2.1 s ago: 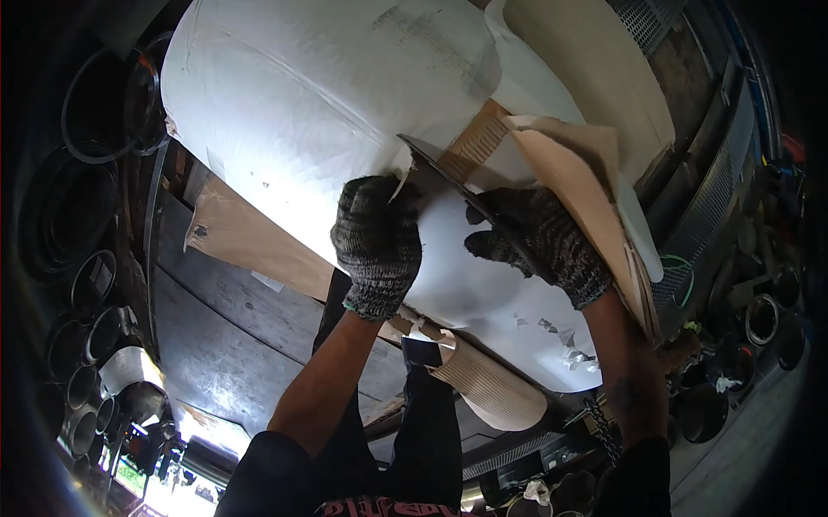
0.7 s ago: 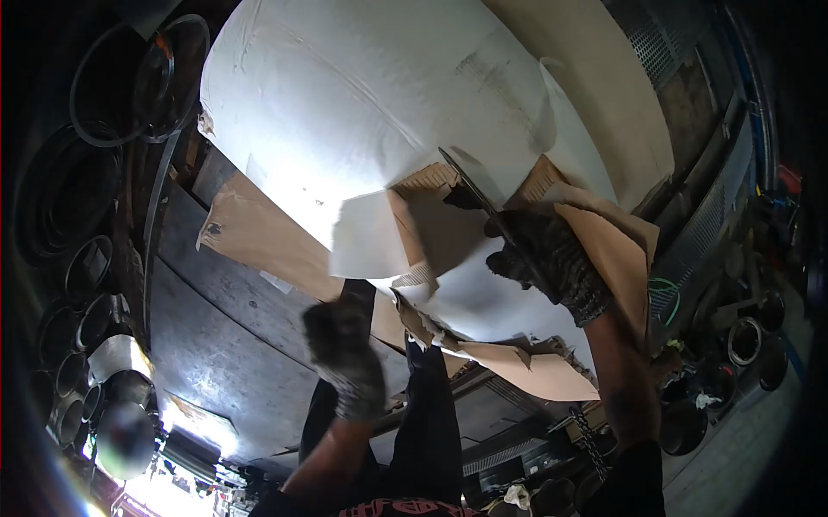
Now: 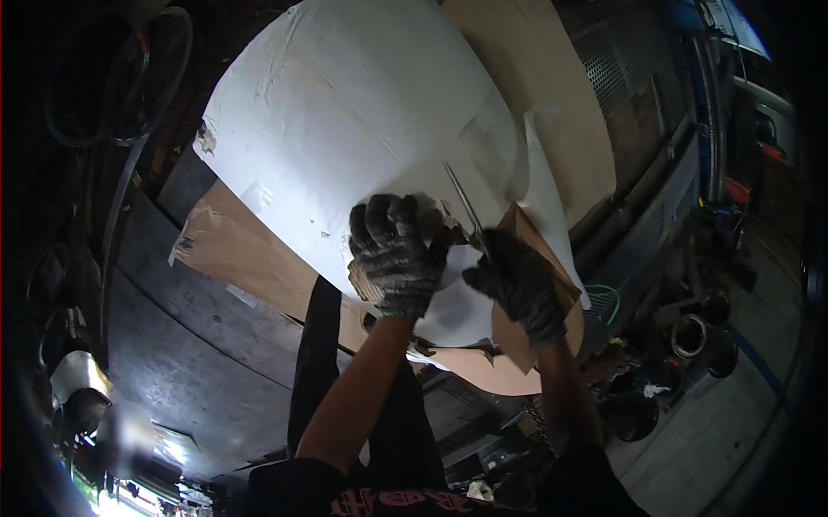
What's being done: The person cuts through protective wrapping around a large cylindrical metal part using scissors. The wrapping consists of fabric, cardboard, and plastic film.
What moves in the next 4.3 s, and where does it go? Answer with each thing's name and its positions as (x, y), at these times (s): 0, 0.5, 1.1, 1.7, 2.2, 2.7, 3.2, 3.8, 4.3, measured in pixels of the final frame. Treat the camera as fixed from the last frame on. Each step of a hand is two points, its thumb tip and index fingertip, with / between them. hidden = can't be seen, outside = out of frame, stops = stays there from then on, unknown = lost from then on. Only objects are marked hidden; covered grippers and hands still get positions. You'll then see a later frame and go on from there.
large black metal scissors: (476, 226) (472, 257) (476, 250) (475, 244) (471, 243) (475, 242) (468, 223) (465, 231) (458, 227)
white fabric and cardboard outer wrapping: (375, 162) (391, 169) (402, 174) (393, 177) (393, 176) (386, 169) (376, 160) (355, 194) (381, 172)
left hand: (441, 235)/(411, 200) (433, 227)/(430, 206) (437, 227)/(431, 206) (437, 223)/(432, 211) (436, 229)/(430, 213) (436, 218)/(427, 190) (419, 217)/(413, 206) (315, 250)/(309, 247) (458, 255)/(445, 236)
right hand: (466, 277)/(484, 239) (472, 296)/(479, 267) (476, 284)/(475, 269) (478, 276)/(476, 259) (471, 278)/(474, 253) (478, 278)/(478, 249) (481, 244)/(475, 246) (470, 249)/(471, 253) (469, 245)/(448, 238)

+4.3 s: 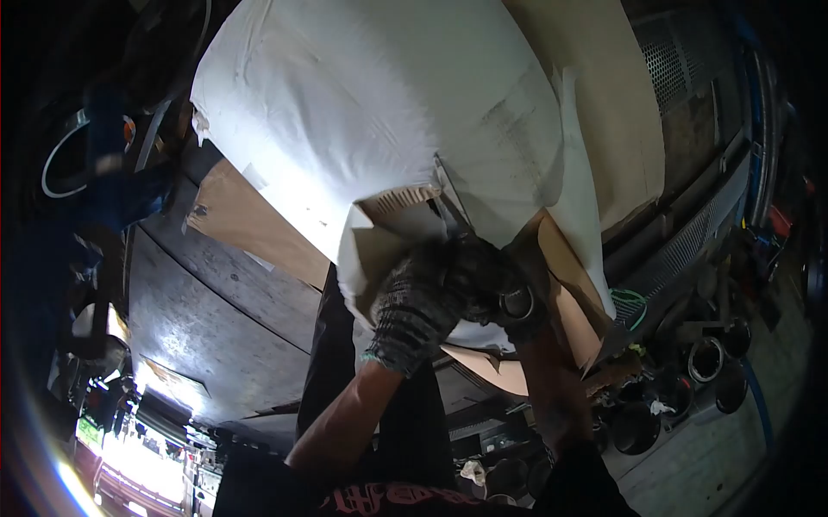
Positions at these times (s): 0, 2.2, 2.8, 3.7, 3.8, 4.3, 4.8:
large black metal scissors: (468, 235) (462, 232) (478, 214) (467, 235) (466, 230) (465, 223) (476, 230)
left hand: (463, 270)/(452, 243) (434, 285)/(437, 278) (474, 267)/(475, 251) (495, 294)/(502, 285) (493, 302)/(503, 291) (491, 270)/(499, 249) (476, 239)/(490, 240)
right hand: (477, 260)/(457, 244) (472, 261)/(465, 238) (512, 231)/(514, 224) (486, 308)/(496, 271) (491, 308)/(502, 268) (494, 294)/(511, 267) (502, 282)/(523, 252)

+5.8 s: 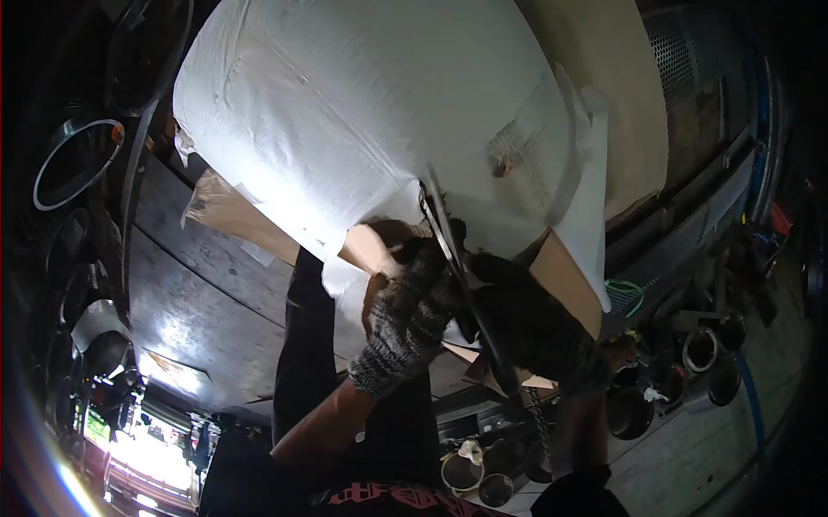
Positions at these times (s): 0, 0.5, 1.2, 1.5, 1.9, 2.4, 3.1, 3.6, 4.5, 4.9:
large black metal scissors: (455, 265) (504, 221) (517, 224) (461, 238) (438, 239) (396, 206) (410, 179) (317, 124) (403, 168) (329, 86)
white fabric and cardboard outer wrapping: (375, 168) (386, 167) (320, 190) (309, 191) (313, 191) (319, 156) (324, 113) (337, 137) (256, 135) (243, 193)
left hand: (444, 288)/(445, 252) (431, 225)/(389, 190) (227, 249)/(223, 248) (211, 245)/(212, 245) (212, 228)/(171, 203) (270, 292)/(287, 270) (365, 195)/(293, 145) (347, 156)/(284, 111) (226, 159)/(219, 145) (166, 234)/(171, 227)
right hand: (482, 323)/(473, 283) (488, 295)/(480, 254) (479, 267)/(476, 242) (453, 295)/(455, 266) (432, 297)/(439, 273) (374, 265)/(376, 245) (399, 227)/(401, 208) (318, 205)/(321, 138) (391, 204)/(404, 203) (333, 111)/(355, 122)

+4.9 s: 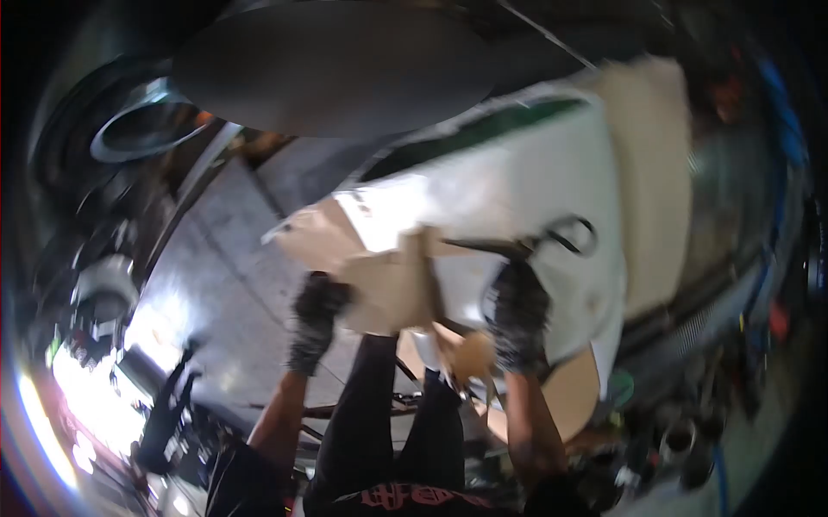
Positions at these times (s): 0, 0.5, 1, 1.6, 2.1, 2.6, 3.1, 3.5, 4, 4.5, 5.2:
large black metal scissors: (520, 249) (511, 333) (559, 204) (590, 208) (704, 266) (598, 377) (598, 400) stops
white fabric and cardboard outer wrapping: (395, 271) (365, 322) (475, 227) (494, 264) (370, 343) (418, 385) (366, 307) (387, 327) stops
left hand: (318, 285)/(326, 281) (496, 250)/(443, 171) (433, 195)/(425, 154) (501, 278)/(511, 232) (298, 306)/(298, 281) (514, 382)/(538, 360) (340, 362)/(328, 350) (492, 397)/(506, 394) (426, 386)/(436, 371) (495, 358)/(493, 354) (560, 400)/(572, 393)
right hand: (523, 271)/(530, 280) (575, 280)/(542, 304) (514, 243)/(526, 240) (582, 239)/(585, 233) (693, 271)/(689, 276) (586, 383)/(582, 383) (589, 404)/(585, 399) (590, 403)/(586, 396) (589, 407)/(585, 402) (589, 404)/(584, 399) (584, 410)/(578, 407)

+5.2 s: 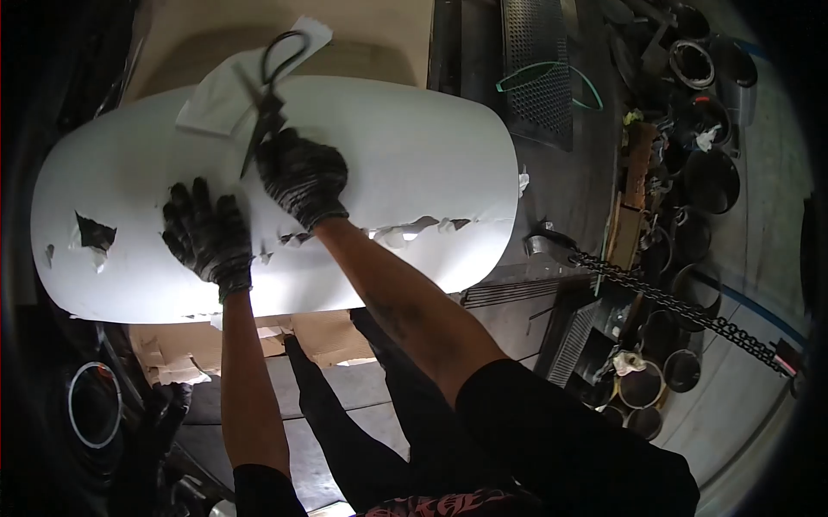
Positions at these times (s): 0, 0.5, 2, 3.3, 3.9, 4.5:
large black metal scissors: (268, 106) (506, 166) (299, 369) (428, 218) (438, 215) (433, 125)
large metal cylinder covered in white film: (285, 200) (285, 200) (285, 200) (489, 201) (426, 157) (337, 161)
left hand: (224, 199)/(198, 180) (221, 200)/(201, 179) (312, 356)/(317, 350) (436, 210)/(427, 192) (441, 199)/(429, 194) (447, 122)/(437, 109)
right hand: (265, 148)/(285, 155) (481, 186)/(495, 189) (490, 272)/(512, 251) (543, 187)/(526, 189) (511, 201)/(501, 205) (501, 221)/(485, 217)

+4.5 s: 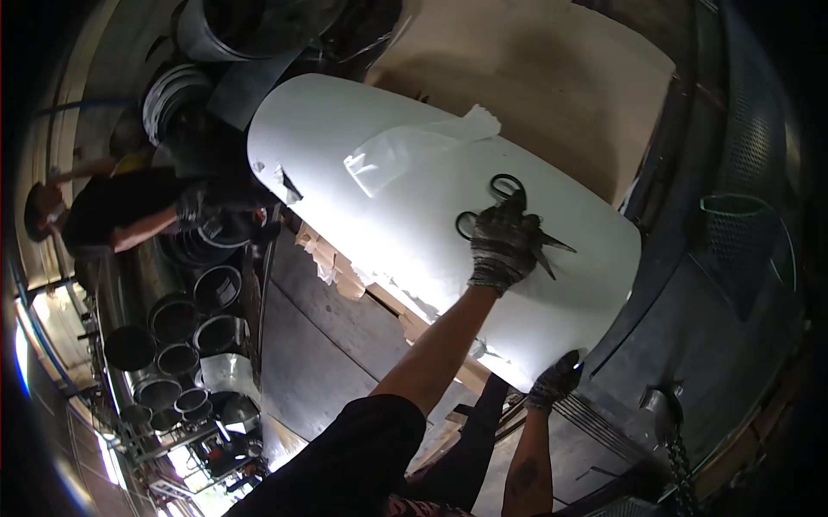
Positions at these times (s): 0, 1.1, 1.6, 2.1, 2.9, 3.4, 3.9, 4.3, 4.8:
large black metal scissors: (520, 233) (515, 234) (371, 208) (378, 208) (395, 277) (401, 281) (401, 313) (406, 324) (403, 314)
large metal cylinder covered in white film: (446, 220) (400, 228) (372, 220) (385, 229) (391, 241) (401, 253) (413, 256) (402, 272) (397, 268)
left hand: (536, 236)/(533, 219) (525, 239)/(524, 235) (382, 202)/(376, 194) (387, 206)/(381, 197) (409, 279)/(400, 266) (412, 282)/(402, 270) (392, 300)/(389, 294) (393, 311)/(390, 307) (392, 305)/(399, 303)
right hand: (575, 360)/(567, 345) (594, 338)/(592, 328) (589, 321)/(613, 313) (609, 309)/(624, 302) (625, 285)/(637, 273) (623, 294)/(637, 281) (638, 301)/(640, 287) (612, 321)/(622, 307) (599, 317)/(611, 309)

